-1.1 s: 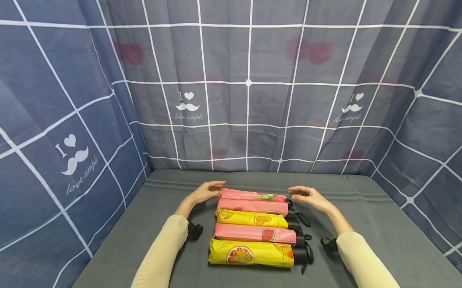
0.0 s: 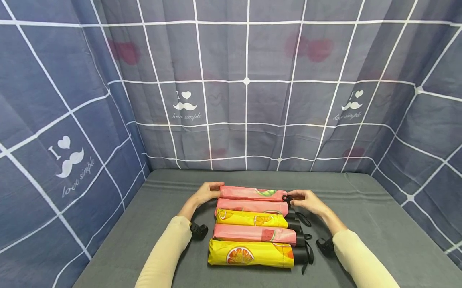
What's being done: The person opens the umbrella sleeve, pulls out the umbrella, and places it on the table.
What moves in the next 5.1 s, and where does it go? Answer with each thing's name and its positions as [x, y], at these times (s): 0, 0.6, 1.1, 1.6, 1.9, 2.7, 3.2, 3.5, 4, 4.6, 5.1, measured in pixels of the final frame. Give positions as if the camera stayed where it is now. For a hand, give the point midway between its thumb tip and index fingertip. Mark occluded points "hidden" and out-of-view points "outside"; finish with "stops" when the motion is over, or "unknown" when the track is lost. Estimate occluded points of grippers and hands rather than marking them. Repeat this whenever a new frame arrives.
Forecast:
pink watermelon umbrella sleeve: [253, 193] [252, 180] [251, 179] [252, 172] [251, 176] [246, 174] [240, 176] [235, 178] [228, 180] [220, 191] [220, 191]
black folded umbrella with yellow tip: [289, 198] [290, 183] [289, 181] [292, 175] [291, 175] [292, 175] [292, 176] [292, 177] [293, 179] [296, 189] [293, 192]
left hand: [221, 190] [219, 177] [219, 173] [219, 165] [229, 170] [222, 172] [215, 174] [211, 176] [205, 178] [199, 185] [199, 184]
right hand: [289, 200] [287, 183] [285, 183] [289, 177] [290, 177] [299, 176] [306, 176] [311, 177] [325, 180] [333, 189] [327, 192]

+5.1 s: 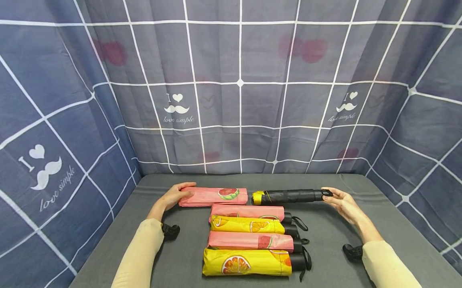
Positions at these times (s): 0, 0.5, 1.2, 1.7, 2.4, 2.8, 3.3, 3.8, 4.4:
pink watermelon umbrella sleeve: [248, 211] [248, 211] [248, 211] [248, 212] [247, 210] [247, 204] [247, 198] stops
black folded umbrella with yellow tip: [288, 218] [288, 218] [288, 218] [288, 217] [287, 215] [288, 207] [292, 199] [295, 196] [299, 194]
left hand: [192, 190] [187, 179] [220, 210] [222, 211] [224, 209] [222, 203] [220, 196] [220, 191] [218, 194]
right hand: [324, 196] [321, 200] [319, 205] [320, 205] [322, 200] [306, 192] [290, 201] [293, 197] [301, 192]

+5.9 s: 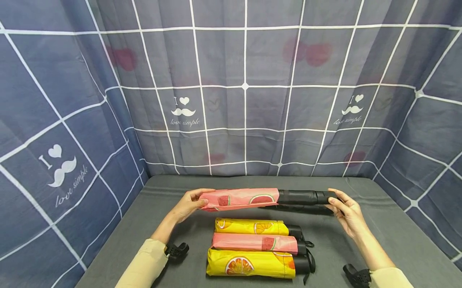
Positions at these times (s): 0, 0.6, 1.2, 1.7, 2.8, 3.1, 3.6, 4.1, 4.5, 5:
pink watermelon umbrella sleeve: [239, 199] [227, 200] [216, 206] stops
black folded umbrella with yellow tip: [306, 198] [305, 200] [302, 204] [297, 210] [299, 217] stops
yellow citrus umbrella sleeve: [251, 226] [251, 226] [251, 226] [251, 226] [251, 226] [251, 226] [251, 227] [252, 226] [250, 222] [252, 209]
black folded umbrella with yellow tip: [295, 231] [295, 231] [295, 231] [295, 231] [295, 231] [295, 231] [295, 231] [295, 232] [293, 229] [299, 208]
left hand: [209, 198] [197, 197] [189, 200] [189, 203] [210, 209] [224, 222] [229, 227] [230, 226] [226, 219] [226, 209]
right hand: [331, 196] [345, 200] [345, 204] [338, 208] [333, 218] [333, 218] [333, 218] [333, 218] [340, 206] [307, 206]

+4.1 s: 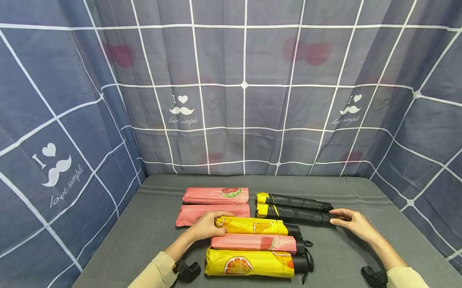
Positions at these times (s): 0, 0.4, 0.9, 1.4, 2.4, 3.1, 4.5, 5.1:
yellow citrus umbrella sleeve: [251, 226] [248, 222] [251, 208] [254, 210] [257, 208] [260, 207] [262, 204] [256, 203]
black folded umbrella with yellow tip: [294, 231] [292, 228] [298, 208] [302, 210] [306, 208] stops
left hand: [228, 226] [225, 219] [225, 209] [227, 210] [225, 207] [222, 204] [218, 202] [218, 195]
right hand: [331, 217] [338, 206] [306, 206] [297, 210] [302, 206] [306, 206] stops

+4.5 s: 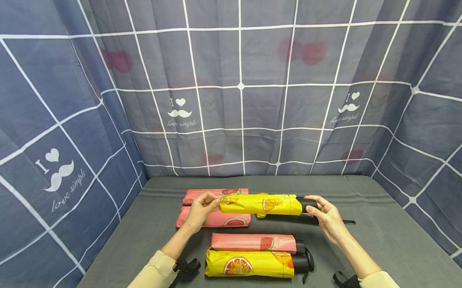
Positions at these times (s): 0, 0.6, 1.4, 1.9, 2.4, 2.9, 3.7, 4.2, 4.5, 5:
yellow citrus umbrella sleeve: [260, 204] [253, 204] [246, 207] [235, 209] [221, 213] [213, 217] [215, 225] stops
black folded umbrella with yellow tip: [309, 206] [306, 205] [304, 206] [301, 208] [298, 210] [299, 215] [301, 227] stops
left hand: [217, 203] [217, 196] [214, 203] [202, 206] [188, 209] [183, 212] [188, 221] [190, 214] [214, 231] [226, 242]
right hand: [306, 205] [308, 204] [311, 204] [317, 206] [327, 209] [337, 214] [338, 226] [334, 231] stops

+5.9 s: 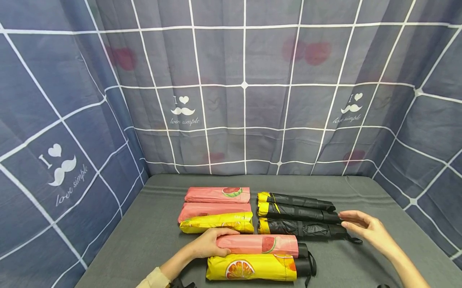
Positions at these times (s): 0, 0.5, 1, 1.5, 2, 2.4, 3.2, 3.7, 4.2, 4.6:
pink watermelon umbrella sleeve: [257, 245] [258, 249] [257, 236] [257, 232] [259, 227] [259, 225] [261, 224] [253, 222] [230, 227] [215, 229]
black folded umbrella with pink tip: [302, 250] [304, 255] [306, 240] [306, 234] [310, 229] [314, 225] [319, 228] [318, 223] [314, 229] [316, 230]
left hand: [233, 247] [233, 251] [231, 237] [231, 232] [232, 229] [231, 225] [229, 221] [221, 219] [198, 230] [182, 233]
right hand: [343, 221] [339, 220] [320, 224] [300, 231] [304, 226] [316, 218] [313, 225] [321, 222] [341, 228] [358, 233]

